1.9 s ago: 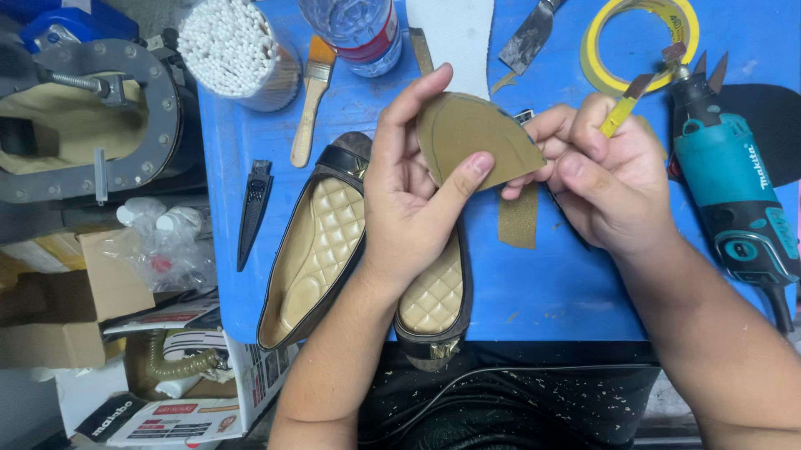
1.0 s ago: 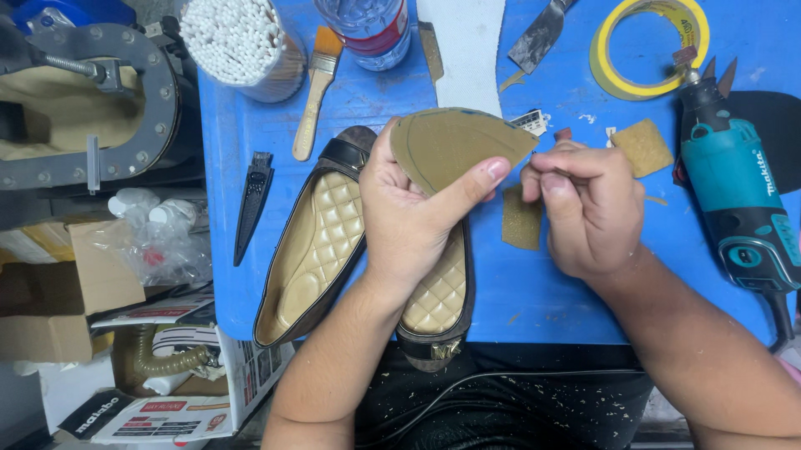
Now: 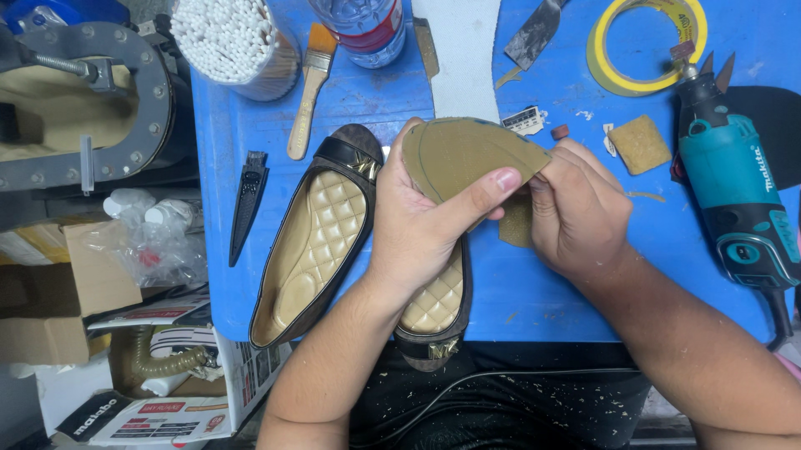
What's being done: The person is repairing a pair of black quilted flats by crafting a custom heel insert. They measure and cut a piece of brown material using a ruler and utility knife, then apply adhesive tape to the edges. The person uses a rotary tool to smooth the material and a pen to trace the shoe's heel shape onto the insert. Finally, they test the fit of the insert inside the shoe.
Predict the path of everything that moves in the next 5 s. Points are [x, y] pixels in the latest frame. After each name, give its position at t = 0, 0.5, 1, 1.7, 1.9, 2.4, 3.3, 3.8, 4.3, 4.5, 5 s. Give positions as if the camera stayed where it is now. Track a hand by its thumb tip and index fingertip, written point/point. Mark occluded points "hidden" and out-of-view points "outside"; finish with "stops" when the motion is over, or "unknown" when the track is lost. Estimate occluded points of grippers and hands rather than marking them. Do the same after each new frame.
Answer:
tan rubber sole piece: [471, 154] [475, 156] [477, 159] [474, 153] [475, 158] [478, 167] [481, 171] [481, 173] [478, 161] [477, 164] [483, 173]
yellow utility knife: hidden hidden hidden [547, 169] [542, 181] [539, 195] [538, 194] [536, 196] [531, 184] [525, 184] [523, 187]
left hand: [507, 175]/[475, 142] [514, 182]/[485, 146] [520, 186]/[482, 152] [514, 175]/[521, 169] [514, 182]/[521, 178] [517, 192]/[519, 186] [521, 202]/[521, 187] [525, 206]/[525, 196] [516, 186]/[522, 177] [514, 191]/[515, 182] [521, 204]/[521, 189]
right hand: [532, 169]/[532, 160] [532, 169]/[527, 159] [535, 167]/[531, 154] [555, 179]/[549, 133] [550, 186]/[545, 153] [549, 199]/[548, 170] [544, 194]/[550, 170] [543, 197]/[552, 173] [537, 182]/[537, 170] [534, 181]/[540, 181] [534, 187]/[539, 187]

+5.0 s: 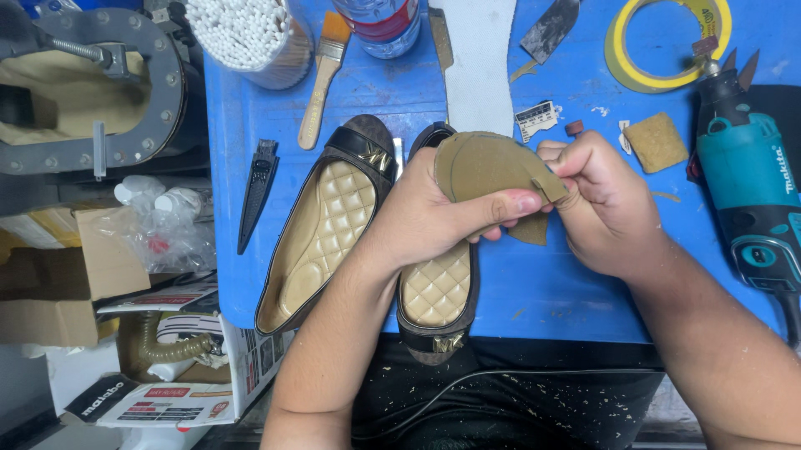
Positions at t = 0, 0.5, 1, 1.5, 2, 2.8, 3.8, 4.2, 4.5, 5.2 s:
tan rubber sole piece: [496, 167] [499, 176] [504, 185] [509, 195] [528, 149] [517, 179] [511, 202] [510, 208] [543, 158] [525, 169]
yellow utility knife: [536, 184] [533, 186] [532, 189] [527, 189] [561, 149] [544, 181] [531, 193] [528, 198] hidden hidden
left hand: [534, 200]/[533, 186] [535, 214]/[534, 195] [540, 227]/[537, 213] [540, 240]/[533, 225] [539, 178]/[534, 163] [538, 202]/[543, 189] [535, 229]/[543, 203] [529, 232]/[542, 199] [533, 170]/[537, 143] [544, 188]/[555, 167]
right hand: [546, 185]/[551, 184] [546, 182]/[547, 185] [544, 185]/[545, 187] [542, 186]/[544, 189] [570, 158]/[581, 159] [553, 177]/[558, 179] [548, 192]/[548, 192] [545, 197]/[543, 199] [578, 155]/[591, 161] [565, 170]/[572, 174]

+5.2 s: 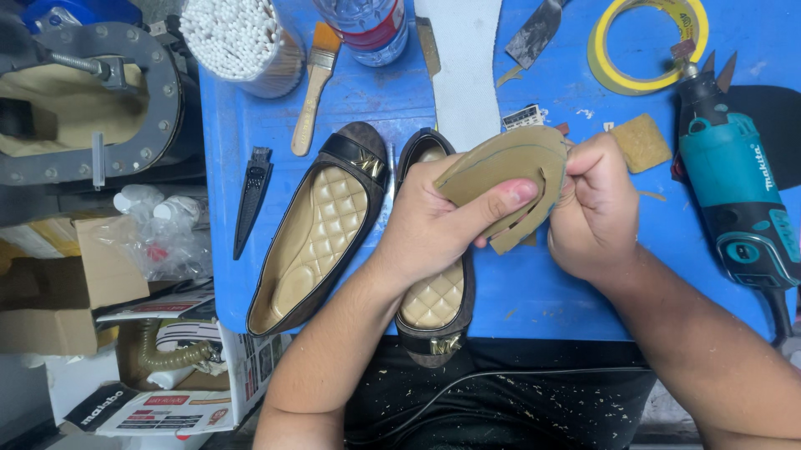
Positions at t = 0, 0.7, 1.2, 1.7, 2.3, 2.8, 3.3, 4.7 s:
tan rubber sole piece: [511, 172] [508, 186] [506, 199] [506, 207] [518, 177] [519, 187] [512, 190] [519, 202]
left hand: [529, 191]/[540, 170] [525, 208]/[533, 200] [524, 219]/[531, 211] [525, 228]/[531, 214] [516, 186]/[528, 170] [525, 198]/[528, 174] [523, 204]/[529, 182] [518, 182]/[531, 184]
right hand: [553, 173]/[560, 177] [546, 182]/[549, 182] [535, 188]/[548, 189] [532, 193]/[546, 196] [550, 173]/[567, 179] [539, 172]/[565, 177] [533, 179]/[548, 178] [544, 174]/[544, 171]

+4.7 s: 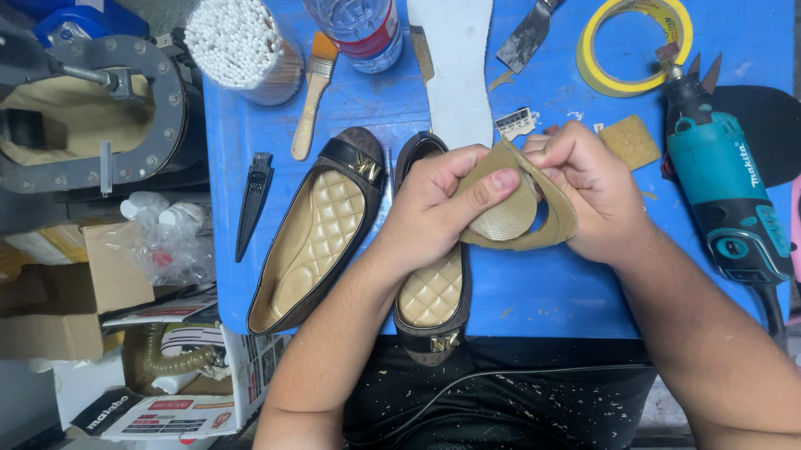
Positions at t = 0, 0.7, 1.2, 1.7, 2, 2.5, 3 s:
tan rubber sole piece: [513, 200] [509, 211] [508, 213] [502, 179] [505, 187] [502, 204] [502, 209]
left hand: [512, 181]/[525, 184] [515, 194]/[524, 203] [515, 197]/[525, 201] [515, 180]/[509, 147] [512, 179]/[523, 169] [516, 189]/[528, 193] [518, 195]/[524, 207]
right hand: [538, 174]/[538, 172] [530, 180]/[531, 179] [526, 178]/[523, 179] [542, 161]/[545, 149] [539, 160]/[533, 159] [528, 172]/[529, 171] [528, 170]/[528, 172]

